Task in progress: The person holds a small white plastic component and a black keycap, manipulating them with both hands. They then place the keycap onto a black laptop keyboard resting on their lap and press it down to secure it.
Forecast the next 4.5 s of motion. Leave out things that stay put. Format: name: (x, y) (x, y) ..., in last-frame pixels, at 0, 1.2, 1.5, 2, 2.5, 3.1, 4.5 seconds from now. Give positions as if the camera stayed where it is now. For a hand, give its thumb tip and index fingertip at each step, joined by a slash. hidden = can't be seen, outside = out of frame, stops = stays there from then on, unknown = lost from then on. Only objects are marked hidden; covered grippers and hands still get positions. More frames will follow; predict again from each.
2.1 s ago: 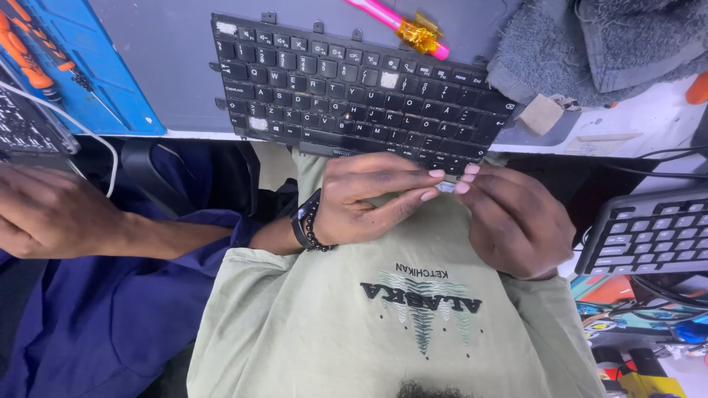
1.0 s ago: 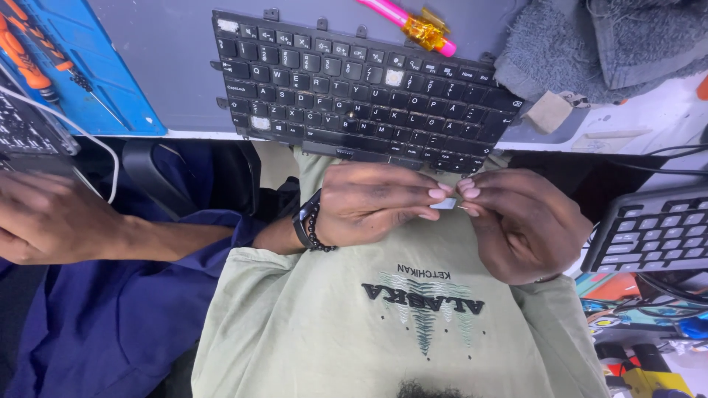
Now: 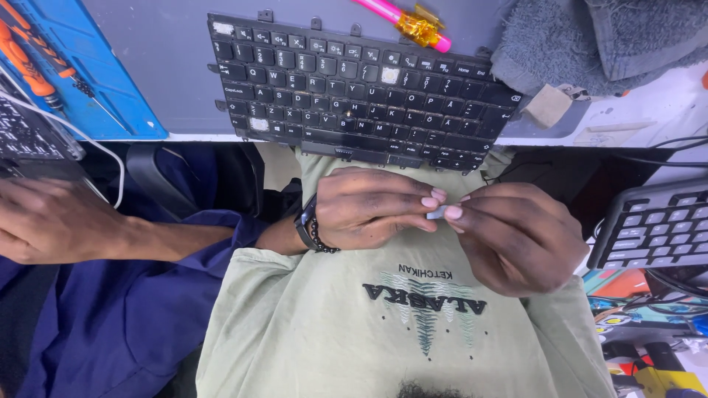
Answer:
small black keycap with white plastic clip: (437, 213) (431, 215) (430, 211) (434, 207) (432, 208) (434, 210) (428, 235)
left hand: (435, 223)/(433, 204) (422, 196)/(433, 203) (424, 209)/(432, 201) (416, 194)/(436, 197) (412, 196)/(432, 196) (410, 187)/(430, 198) (430, 245)/(427, 224)
right hand: (463, 218)/(457, 214) (446, 221)/(445, 215) (434, 218)/(440, 213) (439, 226)/(444, 209) (437, 218)/(439, 213) (440, 216)/(444, 211) (452, 243)/(451, 236)

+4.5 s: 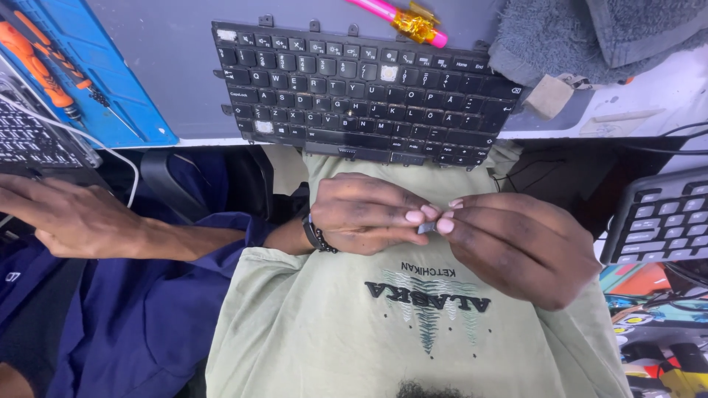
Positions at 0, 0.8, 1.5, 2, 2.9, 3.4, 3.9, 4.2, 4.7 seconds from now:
small black keycap with white plastic clip: (427, 228) (422, 236) (422, 233) (425, 233) (417, 237) (421, 249) (431, 244) (434, 244) (438, 244)
left hand: (430, 238)/(425, 217) (429, 253)/(414, 232) (425, 246)/(412, 232) (425, 253)/(410, 240) (421, 250)/(414, 245) (408, 256)/(408, 257) (411, 250)/(415, 258) (421, 248)/(419, 262) (426, 251)/(419, 254)
right hand: (449, 234)/(449, 227) (443, 246)/(433, 235) (433, 238)/(429, 227) (438, 237)/(434, 241) (427, 247)/(425, 236) (462, 274)/(463, 261) (451, 234)/(452, 227) stops

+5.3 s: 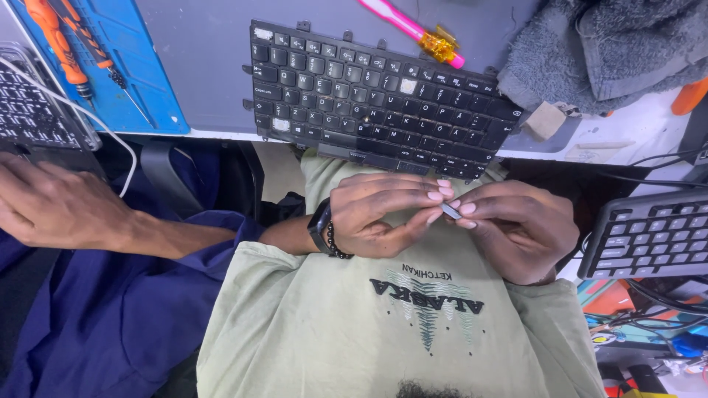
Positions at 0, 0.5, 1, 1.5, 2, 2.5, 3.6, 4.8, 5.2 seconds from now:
small black keycap with white plastic clip: (450, 211) (447, 204) (452, 211) (458, 230) (457, 234) (453, 231) (447, 226) stops
left hand: (437, 212)/(442, 203) (435, 204)/(440, 194) (440, 206)/(448, 200) (455, 233)/(457, 218) (447, 237)/(457, 220) (450, 235)/(457, 218) (440, 228)/(450, 206) (438, 230)/(442, 215) (436, 227)/(442, 210)
right hand: (461, 219)/(465, 210) (461, 204)/(459, 206) (463, 209)/(464, 213) (472, 234)/(474, 223) (474, 243)/(469, 235) (460, 235)/(462, 233) (485, 224)/(486, 230) stops

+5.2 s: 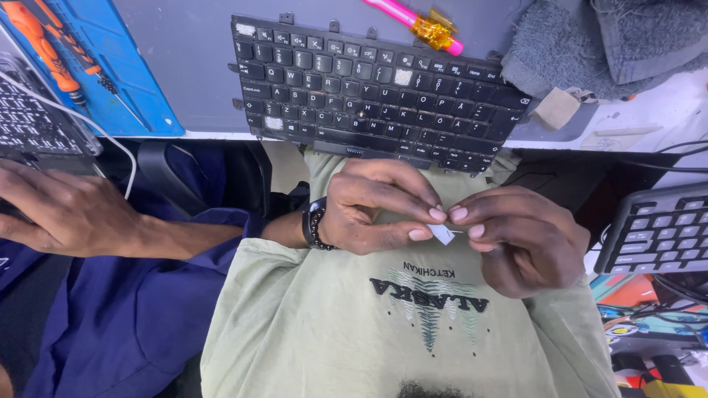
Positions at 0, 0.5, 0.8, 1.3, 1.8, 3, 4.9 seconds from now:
small black keycap with white plastic clip: (441, 233) (452, 218) (452, 217) (450, 212) (446, 216) (442, 211) (446, 194)
left hand: (430, 232)/(435, 215) (445, 229)/(445, 210) (441, 227)/(442, 215) (434, 225)/(436, 215) (433, 226)/(432, 214) (429, 208)/(435, 207) (416, 197)/(432, 189)
right hand: (480, 227)/(481, 230) (476, 223)/(473, 214) (467, 214)/(469, 217) (455, 213)/(468, 215) (478, 209)/(463, 218) (465, 191)/(450, 214) (473, 175)/(506, 187)

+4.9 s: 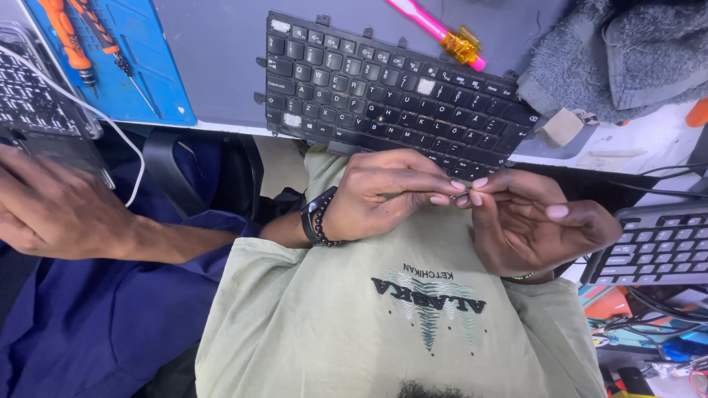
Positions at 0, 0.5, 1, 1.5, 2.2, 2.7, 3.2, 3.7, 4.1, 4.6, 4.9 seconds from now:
small black keycap with white plastic clip: (461, 195) (457, 193) (454, 190) (453, 193) (456, 191) (437, 195) (431, 189) (436, 176) (436, 172) (435, 179) (441, 178)
left hand: (437, 194)/(454, 186) (436, 196)/(452, 180) (441, 195)/(452, 178) (442, 199)/(452, 180) (433, 190)/(444, 189) (430, 213)/(430, 200) (421, 201)/(426, 191) (430, 187)/(428, 183) (427, 179)/(419, 183) (430, 184)/(419, 184) (434, 177)/(431, 166)
right hand: (483, 179)/(516, 191) (489, 197)/(547, 217) (475, 189)/(519, 208) (471, 191)/(497, 208) (460, 198)/(483, 220) (442, 199)/(462, 220) (436, 191)/(448, 202) (447, 161)/(469, 180) (443, 160)/(474, 183) (444, 165)/(495, 175) (446, 166)/(496, 184)

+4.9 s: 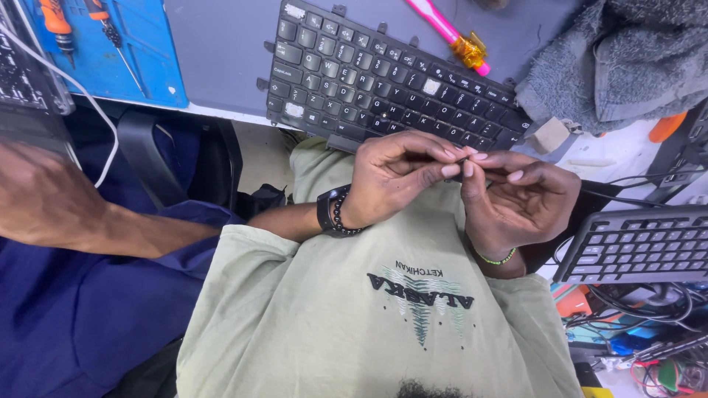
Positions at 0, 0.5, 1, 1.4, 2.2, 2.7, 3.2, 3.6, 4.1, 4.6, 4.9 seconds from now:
left hand: (453, 168)/(451, 157) (447, 167)/(446, 153) (447, 171)/(445, 162) (461, 170)/(453, 165) (472, 180)/(473, 187) (515, 195)/(493, 179) (484, 206)/(512, 179) (468, 217)/(484, 188) (494, 198)/(502, 182) (492, 179)/(510, 164) (489, 184)/(503, 170)
right hand: (466, 158)/(513, 178) (456, 159)/(494, 191) (467, 158)/(527, 177) (478, 161)/(540, 174) (500, 165)/(518, 167) (533, 168)/(558, 183) (526, 168)/(553, 198) (501, 181)/(527, 196) (517, 178)/(540, 178) (518, 174)/(545, 169) (516, 166)/(541, 161)

